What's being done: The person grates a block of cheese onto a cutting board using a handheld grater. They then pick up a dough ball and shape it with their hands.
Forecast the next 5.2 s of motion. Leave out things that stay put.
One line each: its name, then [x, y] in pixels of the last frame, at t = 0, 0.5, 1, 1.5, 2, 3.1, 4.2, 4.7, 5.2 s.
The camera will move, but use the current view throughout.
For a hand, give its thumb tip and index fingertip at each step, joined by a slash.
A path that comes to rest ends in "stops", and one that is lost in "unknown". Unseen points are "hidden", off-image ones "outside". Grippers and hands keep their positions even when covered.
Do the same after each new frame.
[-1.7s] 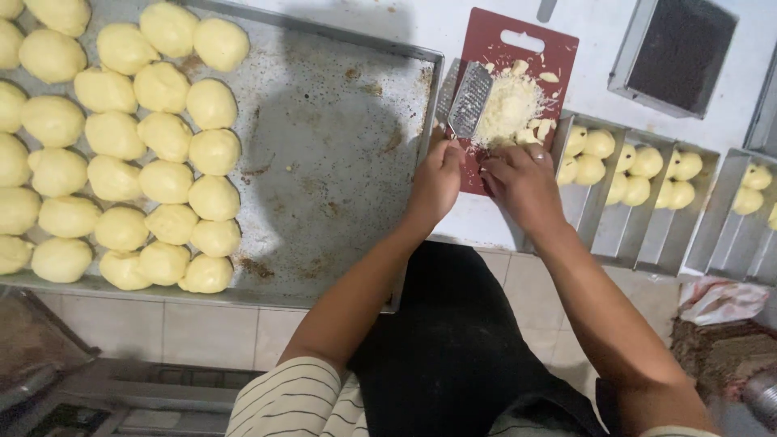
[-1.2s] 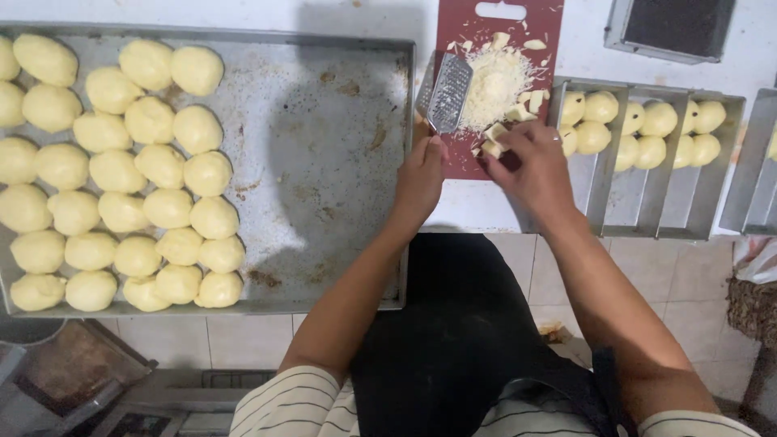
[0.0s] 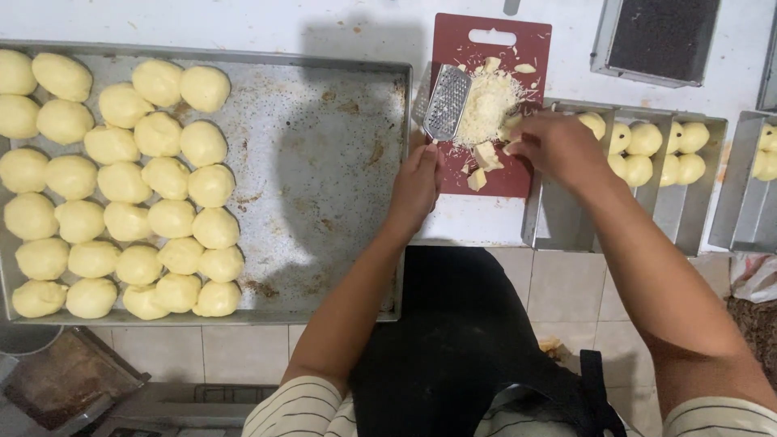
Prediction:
metal handheld grater: [446, 103] [444, 110] [448, 106] [462, 106] [479, 106] [480, 111] [447, 94] [474, 55] [467, 57]
small piece of cheese: hidden hidden [525, 72] [505, 45] [485, 118] [502, 93] hidden hidden hidden
left hand: [432, 149]/[444, 169] [428, 154]/[440, 173] [434, 149]/[440, 171] [448, 151]/[452, 172] [466, 157]/[475, 174] [465, 160]/[476, 176] [419, 151]/[420, 150] [456, 91]/[438, 84] [435, 90]/[426, 76]
right hand: [518, 151]/[514, 138] [519, 152]/[521, 149] [525, 85]/[520, 88] [500, 46]/[508, 45] [483, 127]/[481, 113] [508, 95]/[507, 82] [506, 133]/[517, 152] [607, 152]/[612, 139] [591, 207]/[583, 190]

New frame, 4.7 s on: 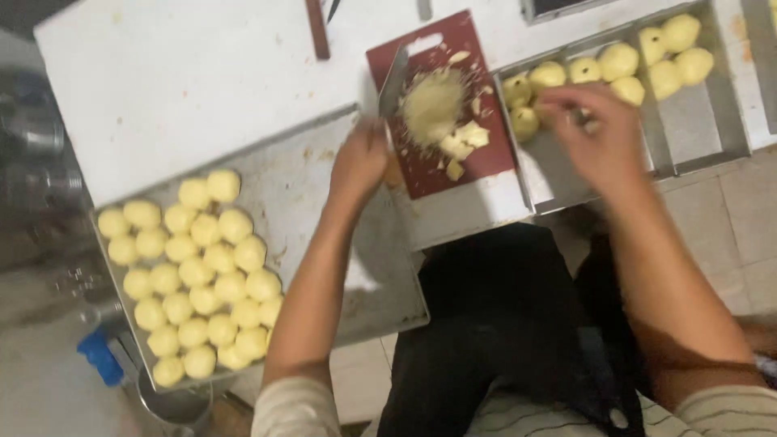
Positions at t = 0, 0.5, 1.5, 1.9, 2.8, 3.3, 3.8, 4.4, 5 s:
metal handheld grater: [392, 85] [411, 81] [422, 84] stops
left hand: [381, 121]/[378, 118] [394, 119]/[383, 112] [509, 341]/[506, 298] [611, 384]/[608, 359] outside outside outside outside outside
right hand: [544, 111]/[543, 98] [557, 166]/[541, 153] [599, 376]/[548, 360] [678, 306]/[638, 292] outside outside outside outside outside

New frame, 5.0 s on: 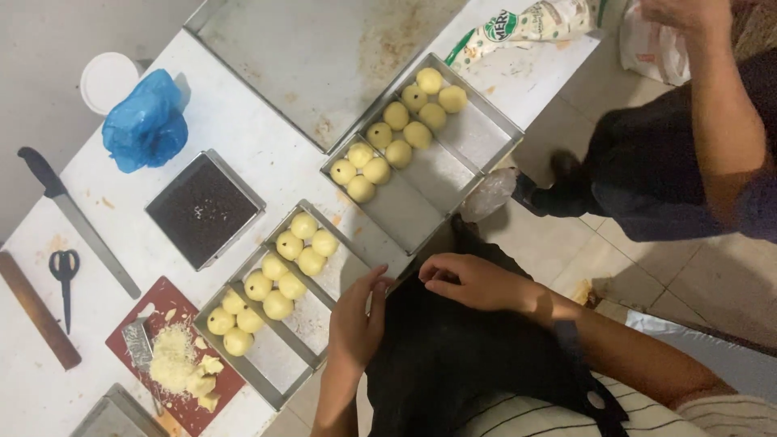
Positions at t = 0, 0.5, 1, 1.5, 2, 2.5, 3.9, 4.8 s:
left hand: [382, 287]/[386, 269] [399, 288]/[400, 270] [493, 268]/[485, 245] [464, 295]/[458, 276] [369, 381]/[369, 354] [373, 375]/[378, 348] [466, 309]/[457, 289] [469, 296]/[460, 275]
right hand: [428, 287]/[421, 283] [447, 281]/[437, 277] [526, 256]/[511, 260] [503, 264]/[490, 263] [412, 333]/[402, 325] [415, 354]/[406, 342] [493, 302]/[480, 300] [502, 288]/[489, 288]

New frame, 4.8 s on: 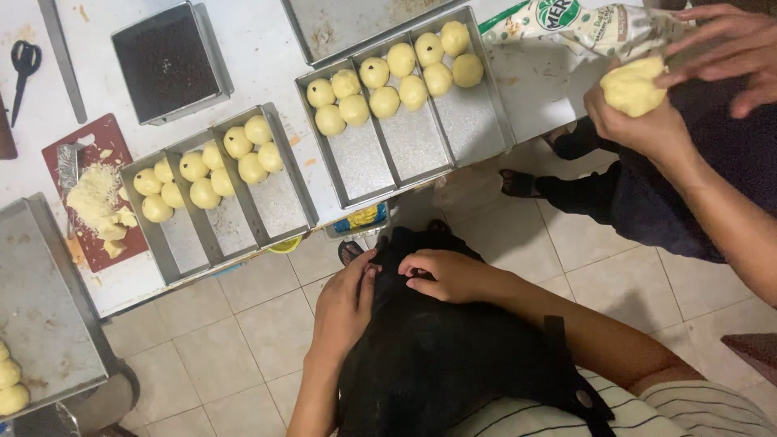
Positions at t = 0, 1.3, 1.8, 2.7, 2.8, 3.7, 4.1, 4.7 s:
left hand: [373, 274]/[376, 251] [299, 295]/[307, 274] [292, 293]/[300, 272] [353, 278]/[356, 256] [357, 275]/[361, 254] [323, 305]/[324, 287] [210, 357]/[218, 337] [67, 380]/[76, 360]
right hand: [409, 283]/[403, 277] [335, 294]/[332, 288] [332, 296]/[328, 288] [396, 274]/[393, 270] [401, 274]/[398, 270] [376, 290]/[369, 283] [297, 325]/[303, 315] [265, 342]/[273, 339]

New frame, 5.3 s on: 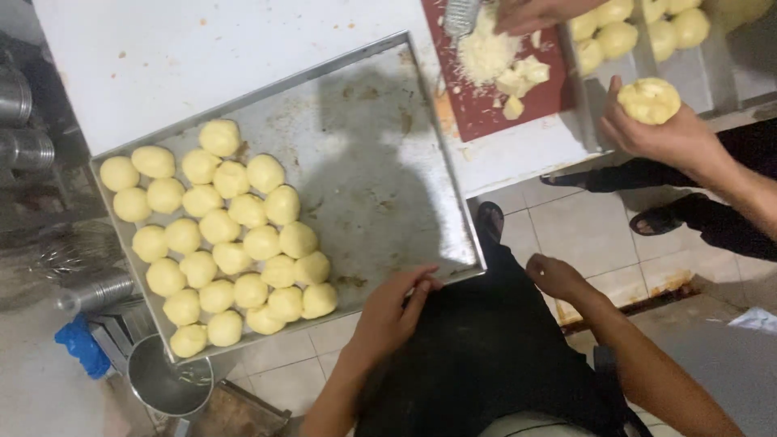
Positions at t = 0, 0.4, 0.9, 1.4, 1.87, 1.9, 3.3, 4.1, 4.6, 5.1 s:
left hand: [427, 286]/[438, 266] [405, 288]/[419, 272] [418, 289]/[430, 273] [430, 287]/[441, 271] [430, 290]/[441, 273] [430, 290]/[441, 273] [405, 312]/[424, 297] [436, 299]/[450, 282] [511, 279]/[518, 256] [487, 292]/[496, 270]
right hand: [526, 269]/[528, 269] [539, 326]/[541, 330] [531, 321]/[530, 327] [543, 314]/[544, 321] [541, 315]/[541, 322] [541, 315]/[541, 322] [524, 326]/[525, 328] [540, 307]/[538, 305] [577, 228]/[610, 146] [581, 229]/[562, 208]

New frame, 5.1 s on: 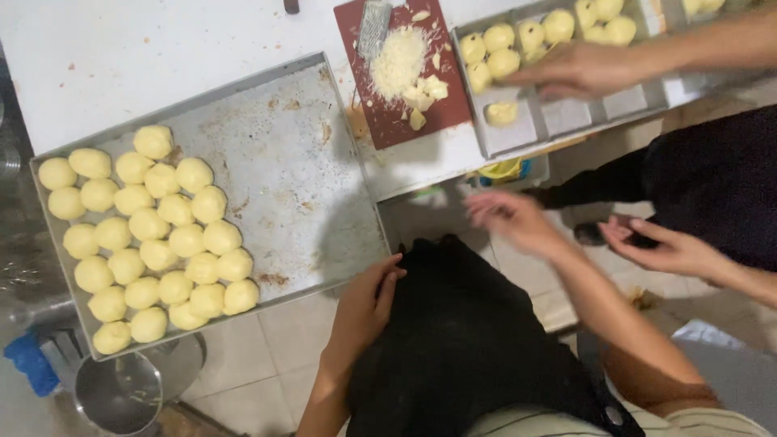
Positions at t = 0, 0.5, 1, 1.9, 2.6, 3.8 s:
filled yellow dough ball: [500, 113] [482, 117] [504, 89] [541, 61] [470, 51] [470, 51]
left hand: [393, 278]/[402, 257] [348, 272]/[360, 259] [443, 140]/[453, 136] [497, 101]/[517, 104] [482, 84]/[503, 98] [470, 74]/[498, 79]
right hand: [486, 222]/[468, 203] [492, 122]/[495, 100] [505, 123]/[500, 105] [536, 113]/[530, 109] [504, 111]/[482, 98] [500, 86]/[504, 82]

